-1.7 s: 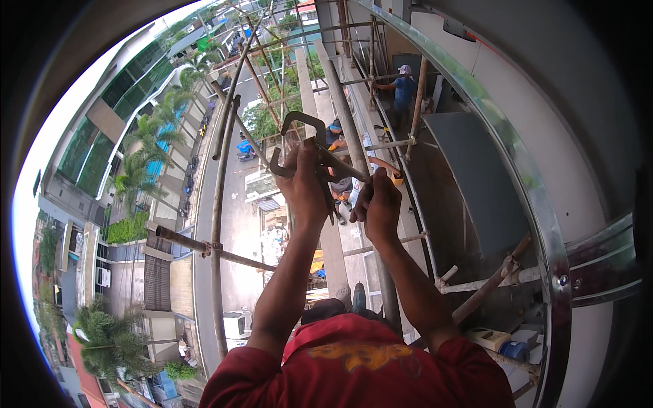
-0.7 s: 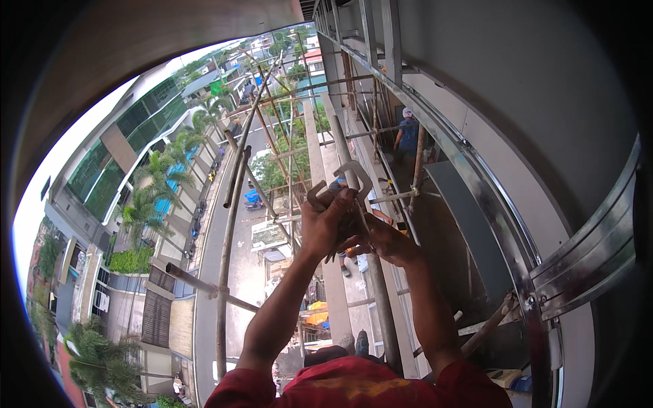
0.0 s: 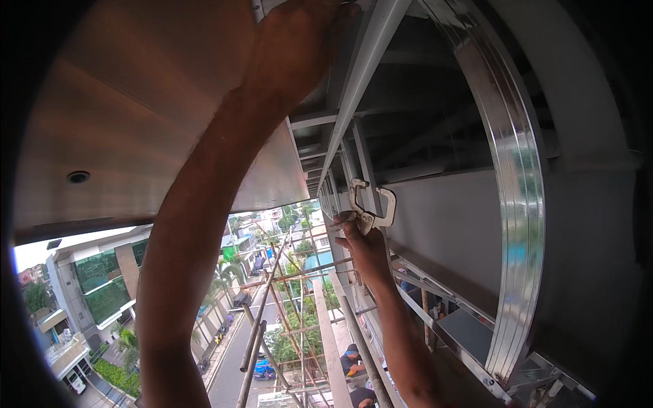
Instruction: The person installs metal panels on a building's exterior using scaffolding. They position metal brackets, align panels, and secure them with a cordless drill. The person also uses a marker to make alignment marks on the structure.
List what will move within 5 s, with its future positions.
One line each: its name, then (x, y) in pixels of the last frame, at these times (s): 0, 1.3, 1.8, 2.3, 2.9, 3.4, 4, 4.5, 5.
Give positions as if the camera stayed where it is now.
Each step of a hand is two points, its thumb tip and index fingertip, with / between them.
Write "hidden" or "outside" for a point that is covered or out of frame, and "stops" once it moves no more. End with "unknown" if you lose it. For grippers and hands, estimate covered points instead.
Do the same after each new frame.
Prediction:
locking C-clamp pliers: (365, 217) (327, 39) (329, 45) (311, 46) (314, 44) (309, 33) (310, 30) (324, 39) (343, 38)
left hand: (364, 19)/(350, 3) outside outside outside outside outside outside outside outside
right hand: (351, 222)/(345, 219) (315, 51)/(329, 47) (314, 49)/(334, 38) (291, 50)/(293, 53) (292, 51)/(291, 55) (280, 43)/(286, 37) (274, 48)/(272, 44) (308, 39)/(309, 39) (321, 39)/(323, 50)

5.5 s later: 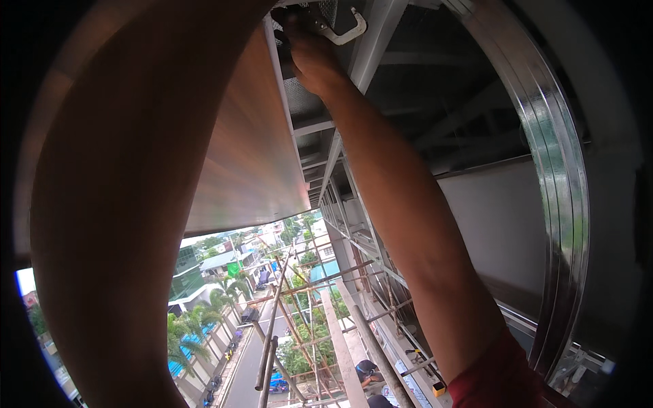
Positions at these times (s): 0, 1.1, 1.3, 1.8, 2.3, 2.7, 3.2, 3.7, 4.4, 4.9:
locking C-clamp pliers: (322, 28) (324, 19) (332, 18) (353, 66) (379, 22) (379, 33) (402, 80) (429, 64) (413, 36) (416, 31)
right hand: (290, 18)/(287, 17) (299, 9)/(299, 3) (317, 9)/(323, 4) (320, 51)/(324, 54) (356, 47)/(371, 75) (370, 53)/(378, 72) (379, 93)/(377, 101) (406, 65)/(404, 63) (391, 33)/(392, 23) (386, 32)/(383, 23)

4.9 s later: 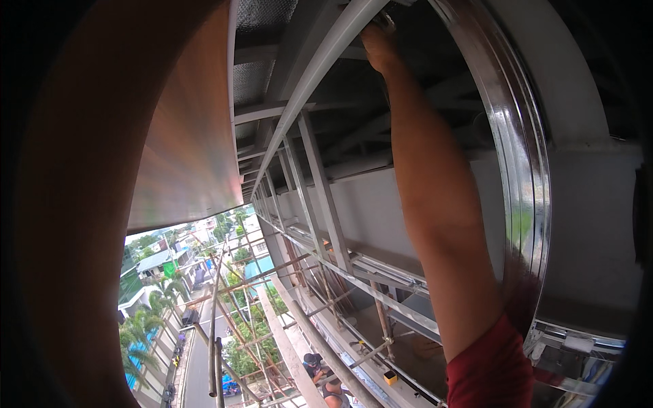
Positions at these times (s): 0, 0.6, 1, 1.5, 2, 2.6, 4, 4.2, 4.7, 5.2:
locking C-clamp pliers: (384, 21) (406, 77) (309, 46) (308, 5) outside outside (301, 2) (298, 1) outside outside
right hand: (353, 18)/(351, 10) (383, 56)/(393, 51) (282, 27)/(285, 17) outside outside outside outside/(284, 12) outside/(285, 13) outside/(290, 4) outside/(269, 7)

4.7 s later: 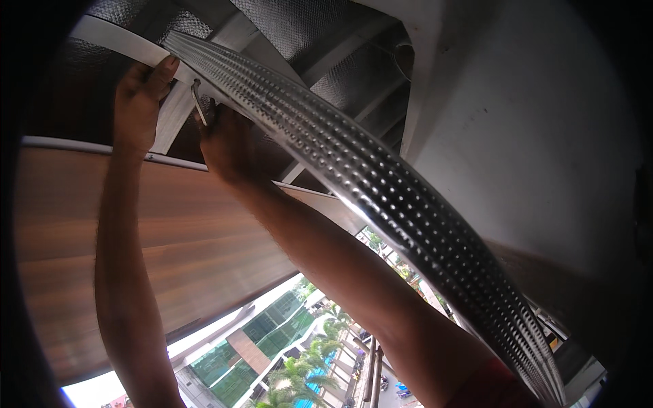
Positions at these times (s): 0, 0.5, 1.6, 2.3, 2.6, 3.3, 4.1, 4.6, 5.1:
locking C-clamp pliers: (202, 106) (204, 109) (212, 111) (207, 99) (196, 98) (206, 100) (222, 112) (224, 113) (217, 99)
left hand: (169, 60)/(174, 64) (169, 63)/(174, 67) (177, 61)/(179, 69) (173, 54)/(178, 55) (160, 50)/(168, 53) (175, 50)/(174, 57) (187, 65)/(186, 70) (188, 68)/(186, 71) unknown
right hand: (197, 113)/(214, 106) (191, 121)/(208, 118) (196, 122)/(216, 115) (199, 110)/(217, 100) (185, 107)/(205, 100) (186, 116)/(192, 116) (195, 126)/(207, 113) (201, 121)/(214, 106) (193, 96)/(209, 93)

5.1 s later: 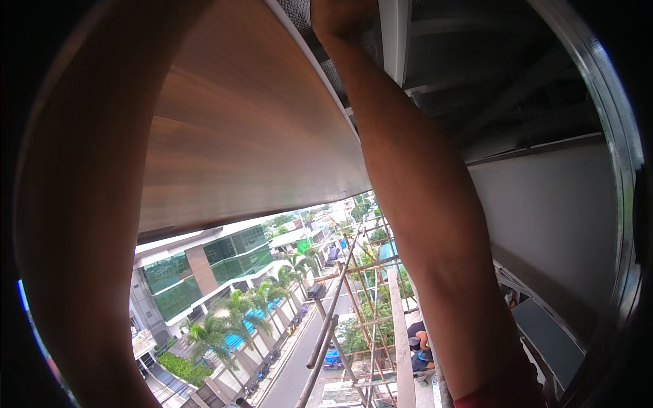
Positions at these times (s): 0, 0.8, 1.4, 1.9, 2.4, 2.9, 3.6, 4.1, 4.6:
locking C-clamp pliers: outside outside outside outside outside outside outside (337, 18) (346, 16)
right hand: outside outside outside outside (298, 5)/(301, 4) outside/(305, 6) outside outside outside

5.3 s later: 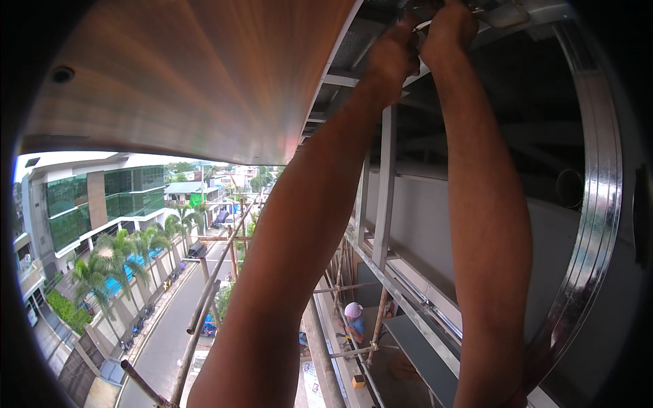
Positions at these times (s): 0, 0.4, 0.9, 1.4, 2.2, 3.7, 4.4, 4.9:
locking C-clamp pliers: (426, 18) (425, 21) (425, 18) (437, 29) (420, 7) outside (420, 8) (440, 20)
left hand: (406, 24)/(419, 33) (407, 23)/(422, 36) (410, 35)/(411, 57) (532, 29)/(509, 6) outside outside (515, 0)/outside unknown
right hand: outside outside outside/(429, 2) (422, 14)/(406, 19) outside/(393, 1) outside outside (333, 254)/(344, 247)

